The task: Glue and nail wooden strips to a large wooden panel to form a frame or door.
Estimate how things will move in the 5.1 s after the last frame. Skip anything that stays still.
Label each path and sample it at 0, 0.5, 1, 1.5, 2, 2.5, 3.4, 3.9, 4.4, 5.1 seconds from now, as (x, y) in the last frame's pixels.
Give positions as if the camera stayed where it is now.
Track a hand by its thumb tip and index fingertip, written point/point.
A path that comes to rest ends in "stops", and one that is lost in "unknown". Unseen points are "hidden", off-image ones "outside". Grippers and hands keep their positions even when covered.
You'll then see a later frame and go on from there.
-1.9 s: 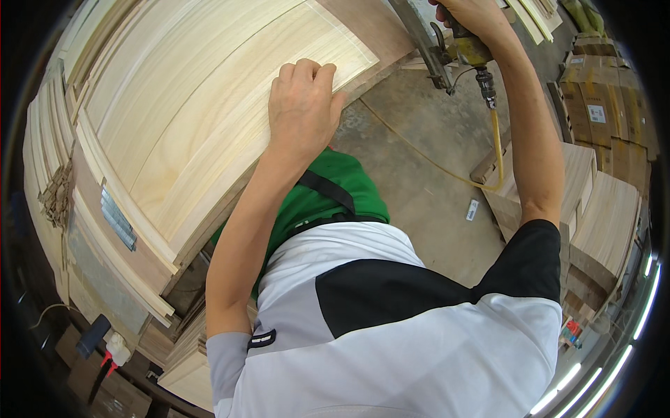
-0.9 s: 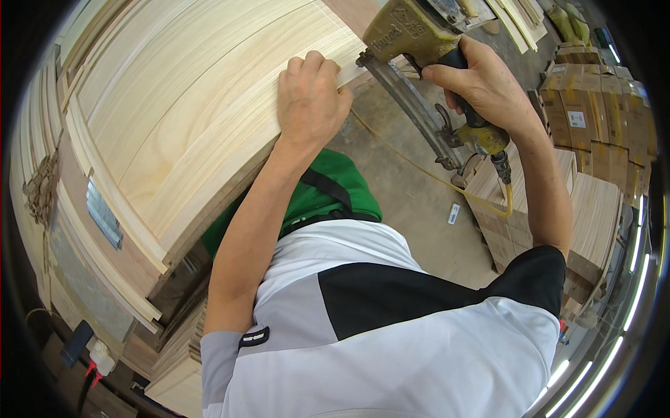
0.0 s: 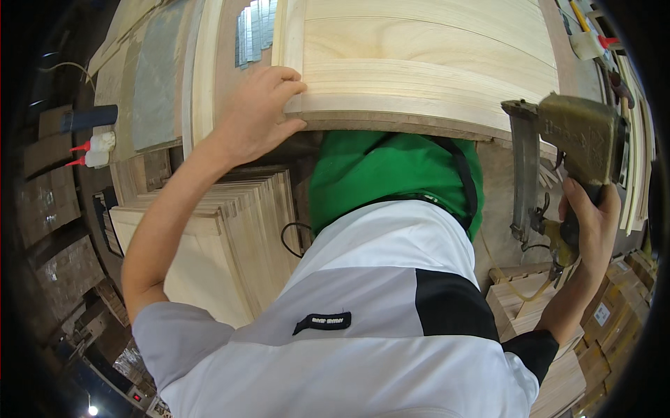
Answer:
pneumatic nail gun: (565, 167) (544, 144) (421, 110) (545, 150) (600, 162) (612, 146) (612, 157) (609, 147) stops
narrow wooden strip: hidden hidden hidden hidden hidden hidden outside outside outside (518, 25)
left hand: (293, 119)/(302, 87) (315, 111)/(319, 94) (315, 109)/(317, 96) (306, 115)/(309, 99) (293, 129)/(304, 102) (242, 7)/(236, 5) outside (448, 6)/(447, 9) (489, 42)/(466, 23) (537, 4)/outside
right hand: (568, 182)/(572, 178) (544, 170)/(551, 146) (423, 136)/(436, 107) (543, 174)/(554, 161) (603, 169)/(604, 169) (618, 146)/(617, 154) (615, 154)/(614, 162) (614, 147)/(614, 160) stops

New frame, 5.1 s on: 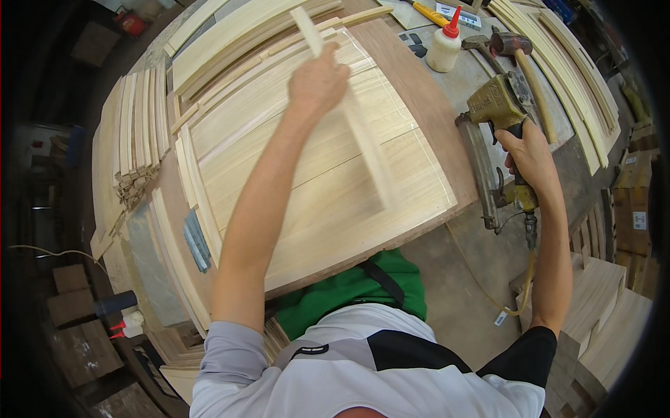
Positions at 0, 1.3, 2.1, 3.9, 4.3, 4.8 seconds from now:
pneumatic nail gun: (500, 136) (499, 158) (500, 129) (490, 144) (505, 191) (501, 194)
narrow wooden strip: (348, 107) (401, 121) (399, 111) (399, 121) (415, 129) (414, 132)
left hand: (346, 71)/(331, 53) (393, 85)/(377, 68) (396, 88)/(381, 68) (396, 100)/(393, 86) (437, 197)/(446, 170) (435, 205)/(444, 168)
right hand: (500, 133)/(509, 136) (501, 129)/(503, 133) (495, 126)/(503, 128) (488, 129)/(490, 122) (497, 155)/(496, 147) (491, 154)/(489, 140)

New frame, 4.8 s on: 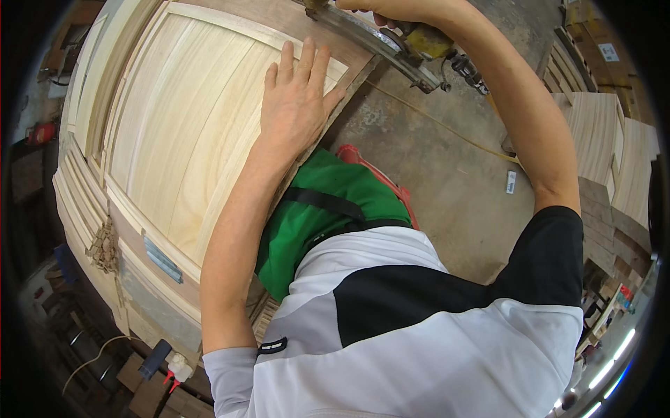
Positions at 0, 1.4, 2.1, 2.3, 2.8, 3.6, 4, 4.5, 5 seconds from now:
pneumatic nail gun: (398, 31) (380, 56) (369, 42) outside outside outside outside outside (236, 1)
narrow wooden strip: (267, 34) (257, 33) (248, 28) (238, 28) (226, 18) (228, 19) (231, 24) (226, 29) (236, 29)
left hand: (341, 89)/(325, 47) (346, 77)/(329, 48) (348, 80)/(333, 49) (353, 89)/(335, 52) (360, 87)/(343, 50) (353, 84)/(339, 51) (352, 84)/(350, 64) (349, 84)/(352, 68) (349, 77)/(338, 75)
right hand: outside (405, 59)/(420, 52) (413, 58)/(428, 50) (393, 11)/(413, 10) outside outside outside outside outside

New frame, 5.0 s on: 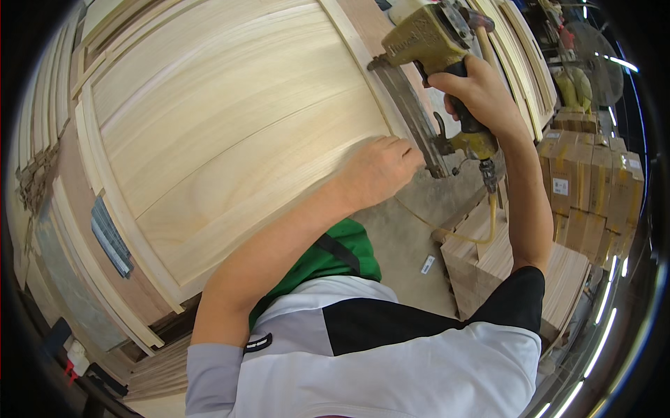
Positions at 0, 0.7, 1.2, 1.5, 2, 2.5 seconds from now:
pneumatic nail gun: (438, 78) (472, 154) (479, 96) (455, 76) stops
narrow wooden strip: (365, 63) (369, 68) (369, 68) (369, 68) (369, 68) (350, 19)
large wooden panel: (236, 136) (236, 136) (236, 136) (236, 136) (236, 136) (211, 119)
left hand: (412, 168)/(409, 163) (390, 129)/(387, 124) (342, 152)/(335, 145) (285, 237)/(276, 214) (254, 260)/(239, 243) (219, 273)/(182, 257)
right hand: (435, 78)/(441, 82) (464, 152)/(472, 155) (478, 78)/(477, 82) (459, 60)/(454, 66) (415, 110)/(420, 92) (409, 92)/(416, 76)

